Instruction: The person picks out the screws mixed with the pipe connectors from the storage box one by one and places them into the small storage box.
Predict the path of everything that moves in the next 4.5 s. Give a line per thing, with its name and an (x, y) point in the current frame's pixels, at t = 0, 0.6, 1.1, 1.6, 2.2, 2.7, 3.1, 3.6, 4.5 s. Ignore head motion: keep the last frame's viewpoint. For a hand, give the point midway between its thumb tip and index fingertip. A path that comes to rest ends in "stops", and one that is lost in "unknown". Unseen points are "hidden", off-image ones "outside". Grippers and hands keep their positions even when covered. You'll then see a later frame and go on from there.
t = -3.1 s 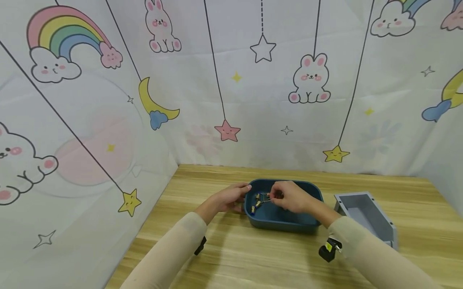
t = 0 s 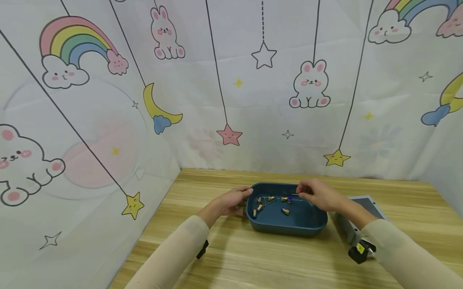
small silver screw: (294, 194) (302, 193) (309, 194) (315, 192) (320, 192) (328, 193) (333, 194) (335, 197) (335, 192)
right hand: (293, 193) (300, 193) (305, 193) (311, 192) (317, 192) (324, 193) (329, 195) (331, 197) (331, 193)

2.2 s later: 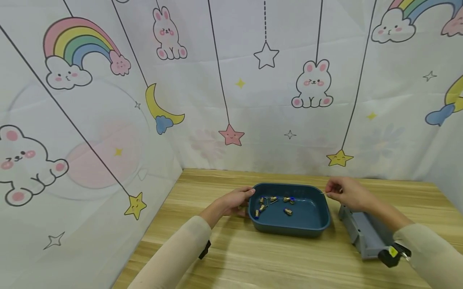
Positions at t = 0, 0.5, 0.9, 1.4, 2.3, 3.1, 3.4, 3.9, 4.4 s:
small silver screw: (323, 193) (331, 193) (336, 195) (338, 198) (338, 193) (350, 194) (351, 211) stops
right hand: (320, 193) (327, 194) (332, 195) (334, 197) (334, 193) (344, 193) (345, 193) (339, 192) (330, 190)

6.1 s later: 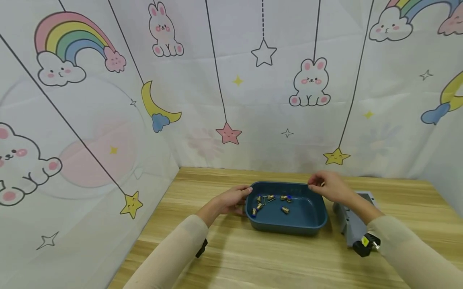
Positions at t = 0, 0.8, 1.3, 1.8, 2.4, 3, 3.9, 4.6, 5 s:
right hand: (303, 185) (289, 185) (280, 186) (275, 188) (271, 190) (269, 194) (265, 199) stops

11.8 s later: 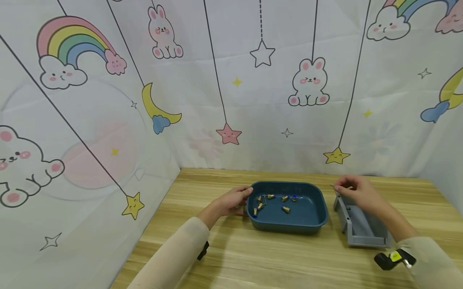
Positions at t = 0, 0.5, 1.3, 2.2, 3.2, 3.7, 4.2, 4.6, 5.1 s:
small silver screw: (333, 186) (343, 189) (348, 207) stops
right hand: (328, 186) (338, 188) (341, 188) (324, 186) (299, 187) (290, 188) (280, 187) (272, 189) (263, 193)

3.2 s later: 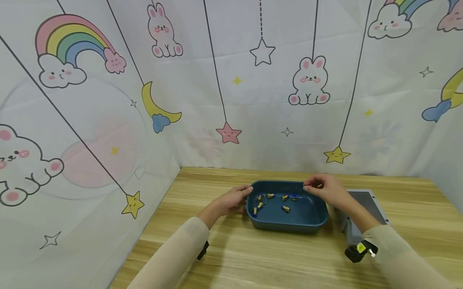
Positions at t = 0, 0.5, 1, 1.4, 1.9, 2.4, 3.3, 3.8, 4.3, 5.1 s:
right hand: (299, 186) (290, 188) (280, 187) (272, 188) (263, 192) (259, 197) (259, 201) stops

